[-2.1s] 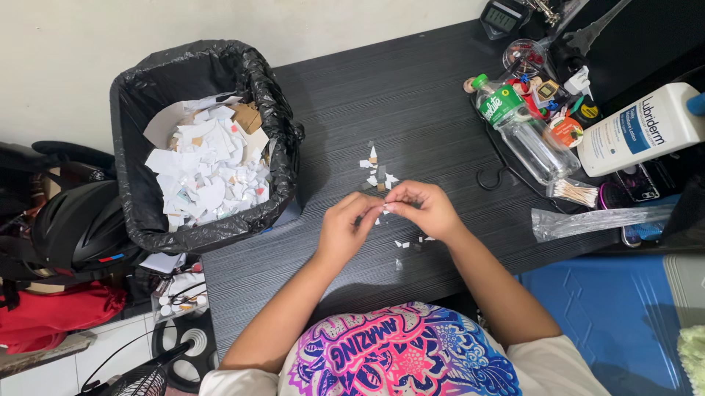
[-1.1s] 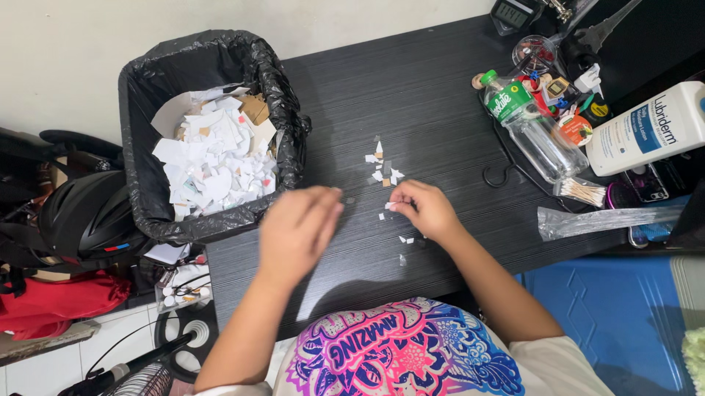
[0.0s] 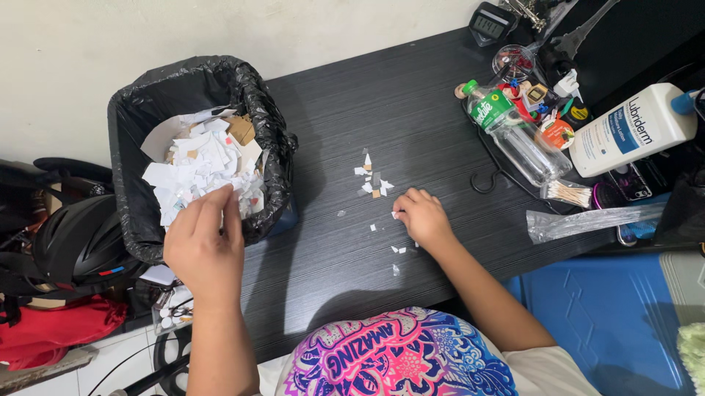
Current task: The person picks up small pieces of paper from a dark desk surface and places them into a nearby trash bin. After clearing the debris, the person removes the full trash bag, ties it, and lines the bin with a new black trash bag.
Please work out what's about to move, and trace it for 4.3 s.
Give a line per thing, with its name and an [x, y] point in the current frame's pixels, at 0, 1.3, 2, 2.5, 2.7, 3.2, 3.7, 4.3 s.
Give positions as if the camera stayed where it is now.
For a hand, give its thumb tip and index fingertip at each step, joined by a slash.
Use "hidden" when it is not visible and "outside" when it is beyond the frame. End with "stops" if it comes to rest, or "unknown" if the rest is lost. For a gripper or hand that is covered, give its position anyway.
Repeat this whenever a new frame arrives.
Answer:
clear tape scrap: [342, 212] hidden [344, 211] [355, 217] [359, 219] [373, 226] hidden hidden
left hand: [233, 195]/[228, 191] [367, 233]/[364, 222] [249, 196]/[234, 184] [350, 237]/[351, 219] [361, 239]/[361, 216] [368, 238]/[371, 229] [302, 232]/[311, 217] [216, 197]/[212, 188]
right hand: [395, 215]/[396, 210] [368, 224]/[368, 221] [343, 212]/[344, 205] [350, 214]/[348, 209] [364, 217]/[363, 213] [380, 228]/[383, 212] [390, 192]/[390, 175] [389, 190]/[385, 186]

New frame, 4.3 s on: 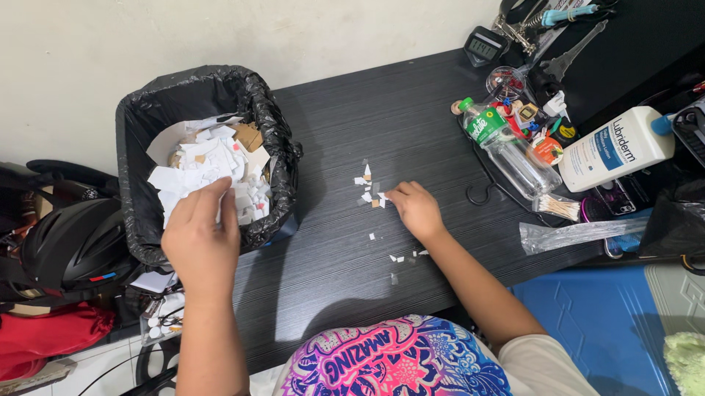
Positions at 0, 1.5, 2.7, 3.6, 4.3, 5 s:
left hand: [229, 193]/[227, 184] [374, 230]/[374, 208] [264, 189]/[258, 170] [338, 228]/[345, 215] [310, 212]/[308, 201] [372, 236]/[371, 219]
right hand: [391, 199]/[386, 194] [399, 207]/[401, 205] [372, 236]/[373, 232] [399, 200]/[398, 195] [385, 200]/[387, 195] [384, 219]/[387, 215]

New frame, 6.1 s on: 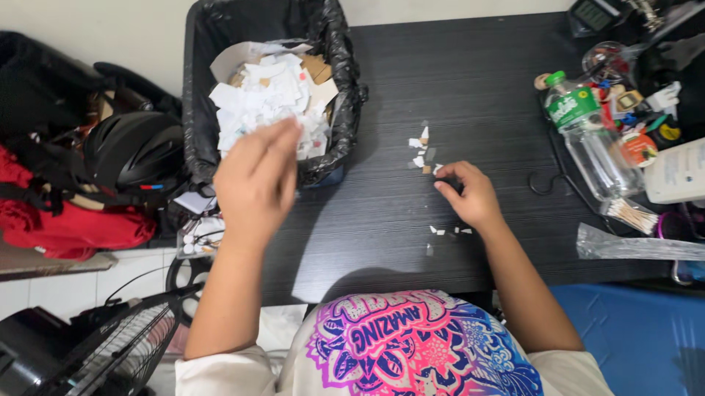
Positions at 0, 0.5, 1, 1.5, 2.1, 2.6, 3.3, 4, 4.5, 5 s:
folded white paper scrap: [437, 169] [437, 169] [437, 169] [438, 171] [440, 169] [438, 165] [440, 172] [435, 180] [431, 188] [436, 174]
left hand: [289, 151]/[296, 131] [342, 231]/[319, 199] [421, 223]/[414, 181] [359, 227]/[342, 195] [385, 224]/[371, 186] [422, 209]/[424, 175] [419, 206]/[422, 187] [420, 198]/[423, 180] [431, 191]/[430, 184] [329, 131]/[324, 129]
right hand: [438, 184]/[441, 174] [442, 183]/[444, 171] [448, 175]/[452, 162] [447, 171]/[451, 170] [447, 171]/[447, 160] [442, 169]/[442, 154] [445, 173]/[441, 161] [439, 179]/[444, 174] [433, 191]/[437, 186] [437, 177]/[442, 165]

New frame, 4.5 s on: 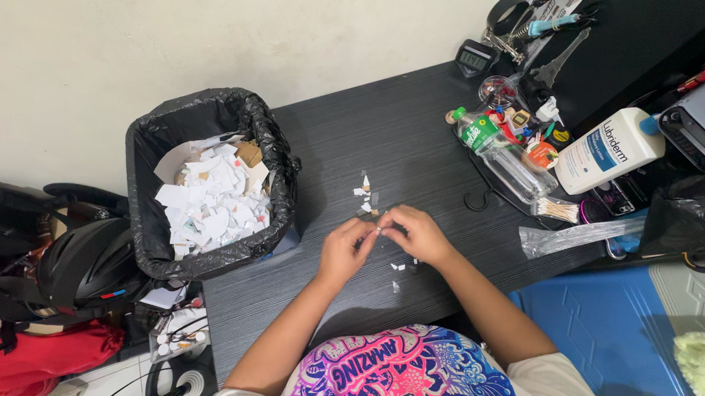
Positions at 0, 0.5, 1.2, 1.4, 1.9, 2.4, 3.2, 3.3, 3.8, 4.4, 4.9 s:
folded white paper scrap: [379, 230] [384, 214] hidden hidden hidden hidden hidden hidden hidden hidden hidden
left hand: [378, 233]/[375, 228] [262, 212]/[257, 212] [337, 249]/[342, 228] [366, 258]/[372, 237] [338, 255]/[345, 238] [241, 207]/[224, 187] [365, 242]/[368, 234] [360, 241]/[362, 233] [254, 221]/[262, 211] [248, 211]/[244, 197] [357, 242]/[361, 229]
right hand: [383, 232]/[384, 227] [386, 217]/[387, 205] [381, 224]/[385, 221] [373, 243]/[374, 233] [380, 203]/[383, 192] [376, 199]/[379, 197] [370, 233]/[371, 234] [370, 226]/[369, 224] [371, 213]/[374, 205] [378, 204]/[378, 200] [367, 231]/[366, 222]

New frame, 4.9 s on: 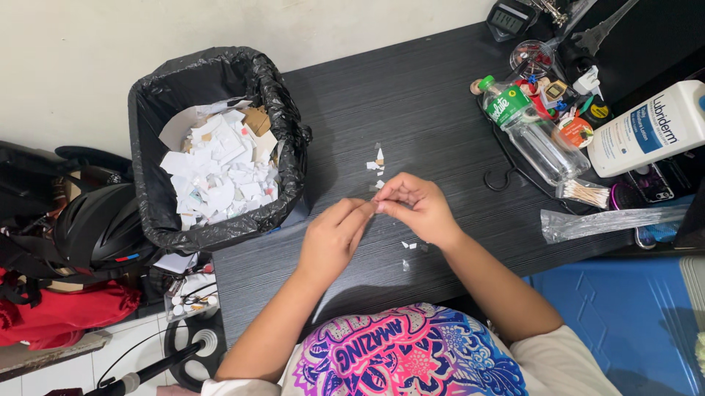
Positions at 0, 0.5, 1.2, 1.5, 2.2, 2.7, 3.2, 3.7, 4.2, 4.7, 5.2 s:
angular white paper scrap: [379, 184] [381, 187] [392, 186] [396, 196] [400, 189] [397, 190] [387, 209] hidden hidden hidden hidden
left hand: [371, 218]/[376, 204] [275, 198]/[277, 186] [307, 209]/[306, 198] [378, 224]/[376, 202] [331, 202]/[331, 199] [269, 186]/[268, 183] [336, 218]/[333, 201] [375, 235]/[376, 223] [280, 194]/[278, 185] [265, 189]/[259, 176] [267, 189]/[263, 176]
right hand: [382, 207]/[381, 198] [383, 191]/[382, 182] [395, 183]/[395, 170] [401, 198]/[403, 176] [399, 193]/[402, 185] [398, 190]/[401, 188] [386, 206]/[390, 203] [381, 223]/[382, 213] [403, 169]/[404, 167] [383, 161]/[381, 150] [381, 160]/[382, 156]

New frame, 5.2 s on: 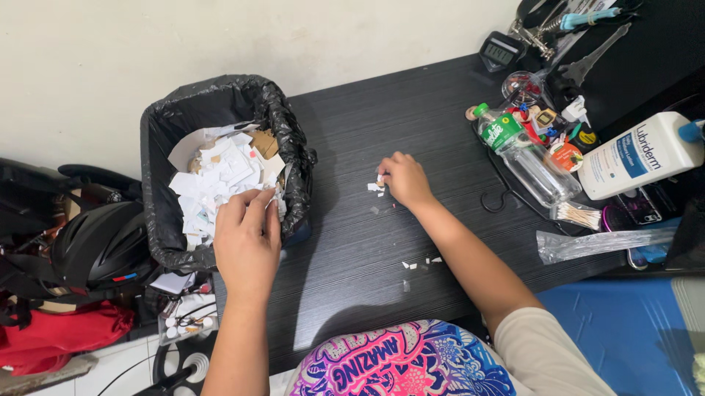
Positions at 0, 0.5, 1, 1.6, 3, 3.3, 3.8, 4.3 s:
pointed white and brown paper scrap: [381, 179] [380, 179] [377, 181] [380, 179] [367, 221] hidden hidden hidden
left hand: [274, 204]/[271, 190] [274, 205]/[270, 193] [274, 207]/[270, 195] [274, 205]/[272, 193] [359, 235]/[361, 224] [260, 204]/[257, 200] [261, 201]/[251, 190] [301, 219]/[300, 209]
right hand: [381, 177]/[382, 173] [381, 178]/[374, 169] [380, 177]/[375, 173] [392, 169]/[392, 164] [381, 209]/[377, 205] [382, 188]/[384, 178] [381, 186]/[384, 183] [383, 183]/[385, 182]

